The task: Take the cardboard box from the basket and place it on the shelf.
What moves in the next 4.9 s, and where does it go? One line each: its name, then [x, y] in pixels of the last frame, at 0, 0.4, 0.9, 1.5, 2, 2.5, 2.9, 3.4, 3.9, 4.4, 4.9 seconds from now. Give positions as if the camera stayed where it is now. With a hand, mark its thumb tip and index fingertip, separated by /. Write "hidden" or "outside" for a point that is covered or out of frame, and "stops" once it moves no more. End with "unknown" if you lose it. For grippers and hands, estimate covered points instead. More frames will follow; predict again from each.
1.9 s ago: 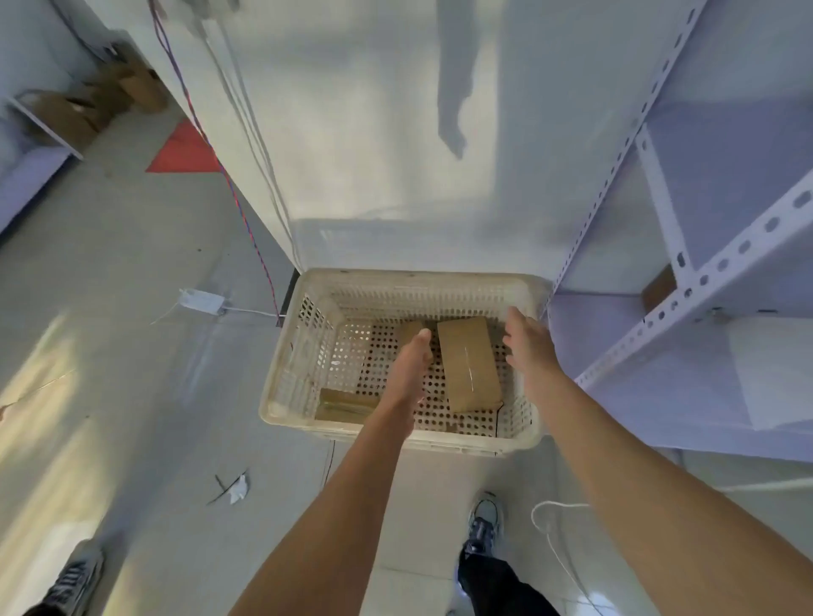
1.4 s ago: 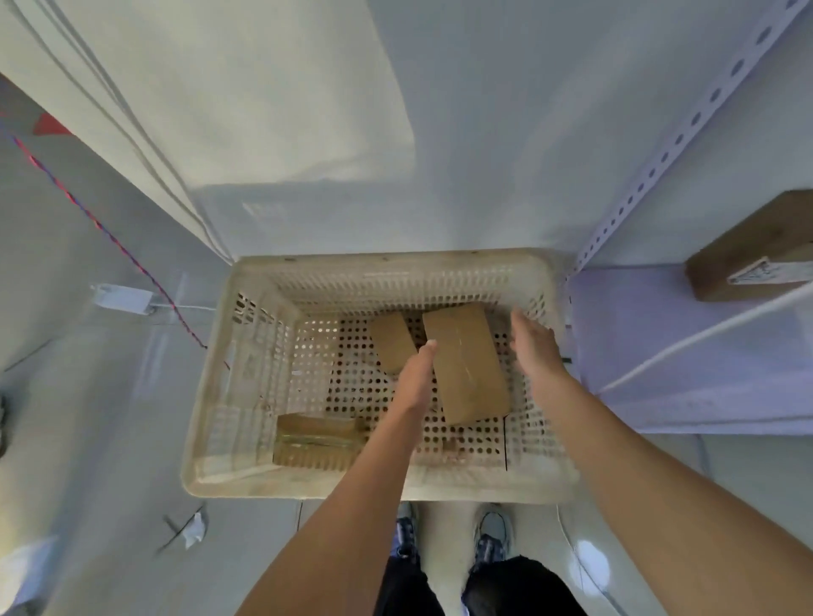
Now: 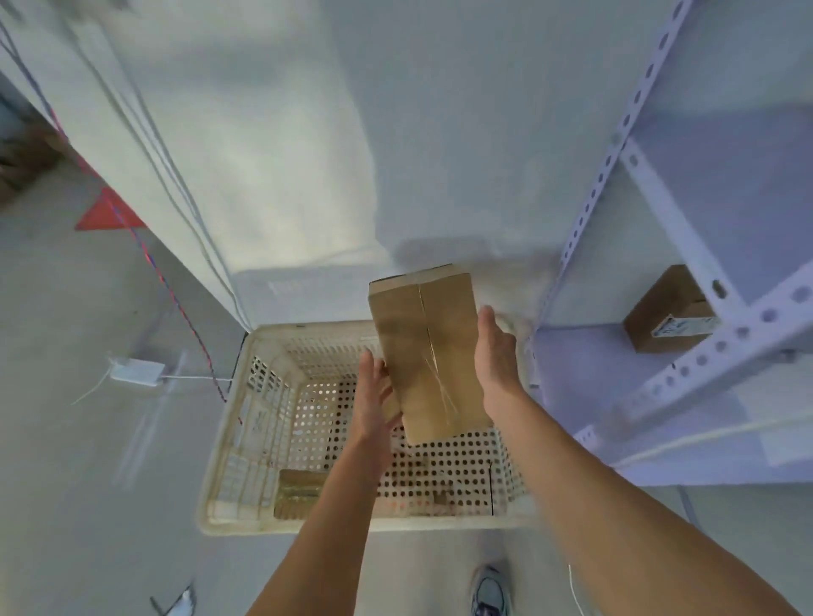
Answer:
tall cardboard box marked 7786: [432, 356] [362, 307] hidden hidden hidden hidden hidden hidden hidden outside outside
left hand: [368, 349]/[393, 357] [156, 325]/[294, 308] unknown
right hand: [488, 306]/[472, 339] [589, 217]/[490, 241] unknown

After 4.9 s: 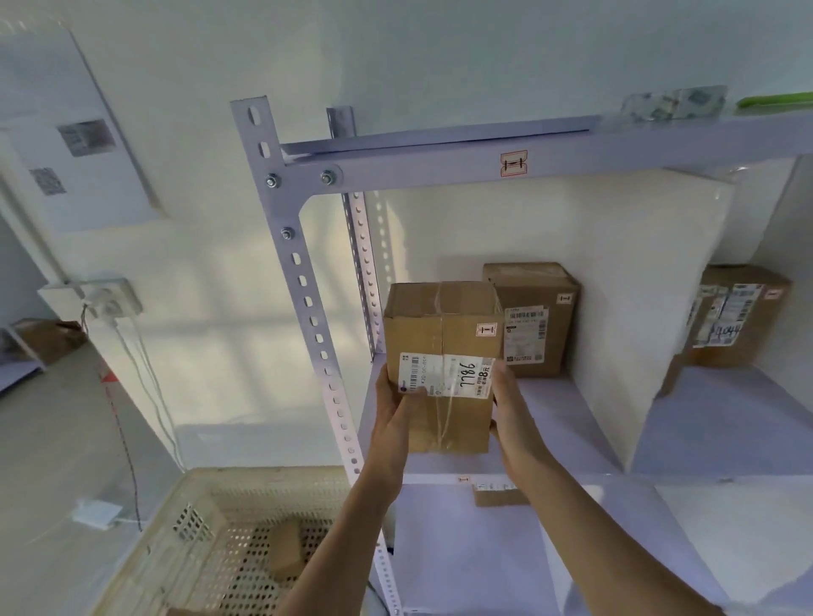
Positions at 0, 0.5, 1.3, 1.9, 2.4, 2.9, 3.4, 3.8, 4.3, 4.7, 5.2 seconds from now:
tall cardboard box marked 7786: [443, 366] [435, 331] [432, 310] [432, 309] [431, 304] [432, 304] [433, 305] [434, 304] [430, 301] [429, 311] [429, 311]
left hand: [426, 389]/[410, 360] [424, 335]/[405, 320] [421, 328]/[400, 306] [422, 326]/[400, 307] [409, 261]/[406, 269] [396, 254]/[407, 265] [407, 254]/[407, 270] [413, 253]/[408, 267] [407, 249]/[373, 275] [412, 337]/[406, 339] [255, 484]/[285, 467]
right hand: [495, 359]/[481, 353] [451, 338]/[459, 320] [441, 329]/[459, 305] [443, 325]/[457, 307] [436, 258]/[453, 253] [466, 246]/[453, 254] [460, 255]/[459, 263] [459, 250]/[464, 256] [470, 240]/[475, 246] [450, 314]/[442, 315] [337, 451]/[340, 438]

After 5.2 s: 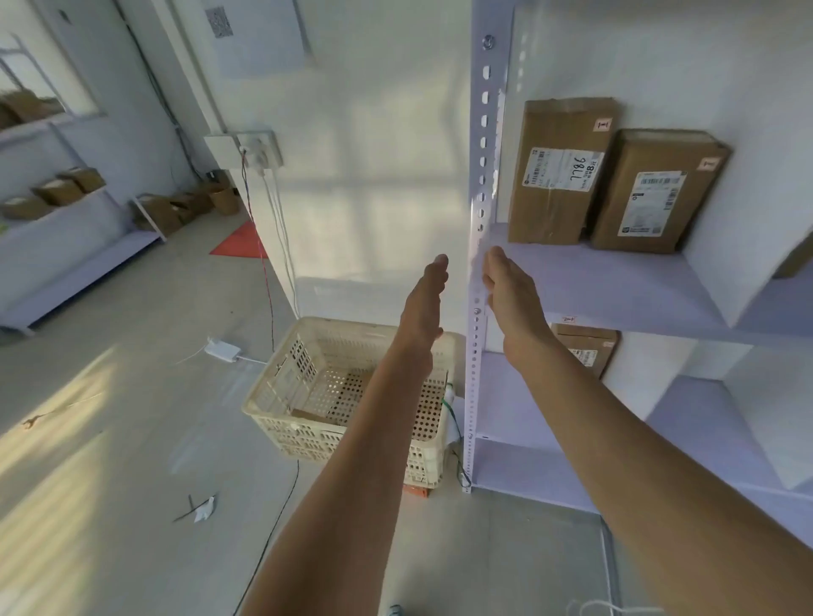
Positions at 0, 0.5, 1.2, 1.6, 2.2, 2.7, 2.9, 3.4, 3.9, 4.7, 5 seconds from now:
small cardboard box with black handwriting: [375, 382] [375, 382] [375, 382] [375, 382] [374, 385] [372, 388] [365, 376] [349, 297] [297, 251] [271, 232] [264, 243]
left hand: [442, 258]/[449, 263] [302, 291]/[316, 307] [312, 316]/[316, 331] [335, 335]/[337, 349] [358, 363]/[357, 375] [354, 362]/[361, 374] [344, 350]/[354, 362] [310, 276]/[328, 287] [247, 223]/[277, 234] [201, 219]/[243, 214] [204, 226]/[243, 235]
right hand: [495, 252]/[486, 255] [370, 288]/[366, 301] [368, 311]/[374, 325] [373, 322]/[380, 336] [384, 354]/[389, 370] [381, 356]/[384, 373] [379, 346]/[375, 358] [368, 274]/[347, 283] [324, 231]/[303, 235] [297, 217]/[283, 228] [288, 210]/[307, 207]

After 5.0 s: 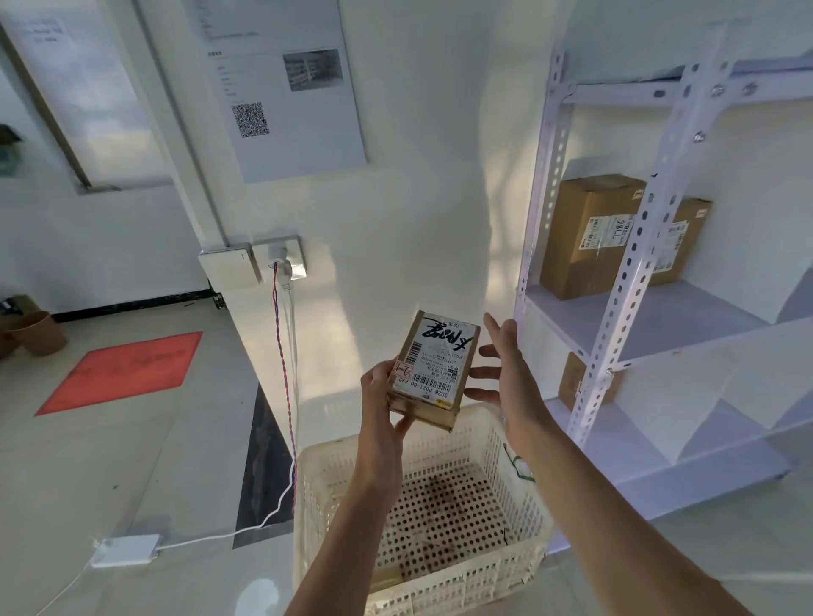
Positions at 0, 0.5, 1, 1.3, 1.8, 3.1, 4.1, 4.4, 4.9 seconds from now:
small cardboard box with black handwriting: [434, 368] [434, 368] [440, 376] [486, 385] [663, 432] [693, 400] [609, 433] [594, 442] [581, 432]
left hand: [384, 371]/[410, 367] [398, 397]/[412, 365] [404, 394]/[390, 384] [432, 391]/[440, 380] [608, 397]/[607, 392] [688, 388]/[671, 388] [606, 432]/[591, 424] [586, 442]/[578, 431] [569, 433]/[562, 421]
right hand: [508, 320]/[480, 312] [500, 324]/[475, 320] [519, 348]/[481, 364] [566, 360]/[536, 378] [732, 393]/[669, 417] [723, 386]/[697, 409] [624, 422]/[607, 432] [612, 429]/[590, 440] [593, 424]/[581, 433]

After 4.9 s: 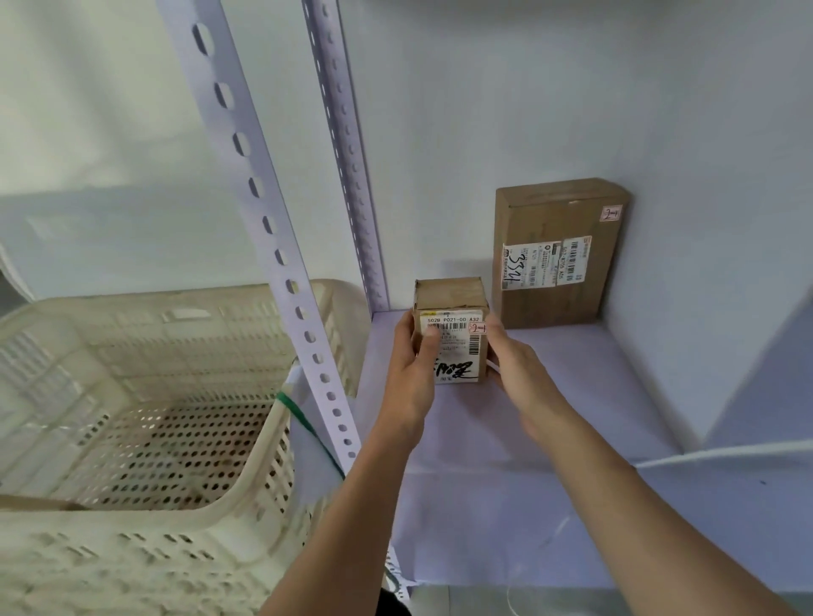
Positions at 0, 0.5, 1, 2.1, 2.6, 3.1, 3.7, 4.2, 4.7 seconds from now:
small cardboard box with black handwriting: [451, 330] [448, 299] [447, 286] stops
left hand: [432, 332]/[431, 311] [431, 306]/[428, 287] [432, 303]/[432, 279] [435, 257]/[424, 281] [436, 258]/[444, 281] [428, 265]/[450, 278] [412, 253]/[406, 282] [369, 158]/[383, 238] outside
right hand: [485, 317]/[453, 334] [453, 323]/[451, 301] [450, 306]/[455, 286] [443, 249]/[466, 270] [456, 257]/[467, 276] [458, 252]/[456, 276] [485, 245]/[459, 254] [465, 149]/[436, 243] outside/[64, 193]

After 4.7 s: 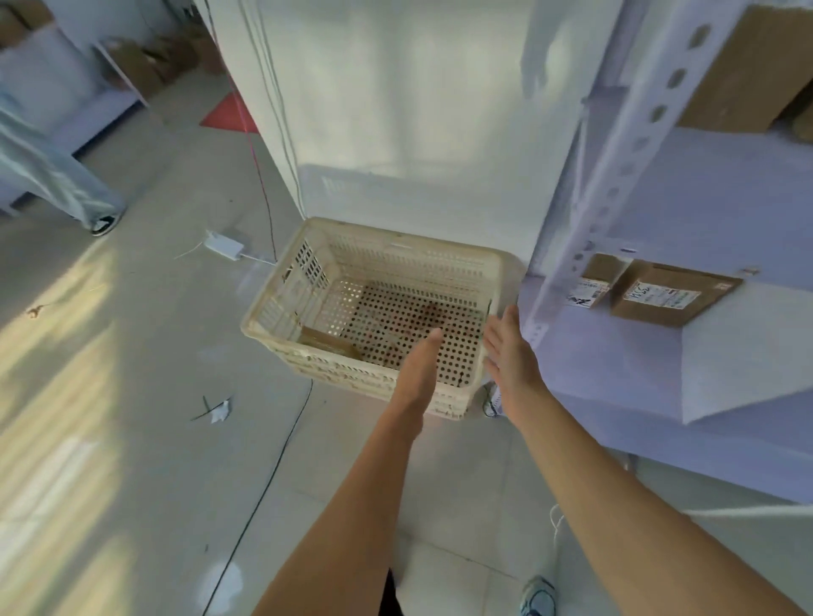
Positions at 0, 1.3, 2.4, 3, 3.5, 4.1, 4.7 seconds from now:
flat taped cardboard box with white label: [329, 343] [329, 343] [330, 282] [308, 121] [294, 84] [270, 108] [350, 258]
left hand: [444, 328]/[439, 333] [299, 299]/[298, 312] [297, 255]/[309, 262] [242, 104]/[259, 118] [212, 62]/[237, 63] [201, 91]/[239, 78] [294, 194]/[349, 222]
right hand: [507, 307]/[486, 316] [362, 299]/[364, 319] [371, 269]/[351, 276] [381, 119]/[353, 119] [371, 30]/[360, 48] [334, 58]/[303, 50] [471, 277]/[435, 217]

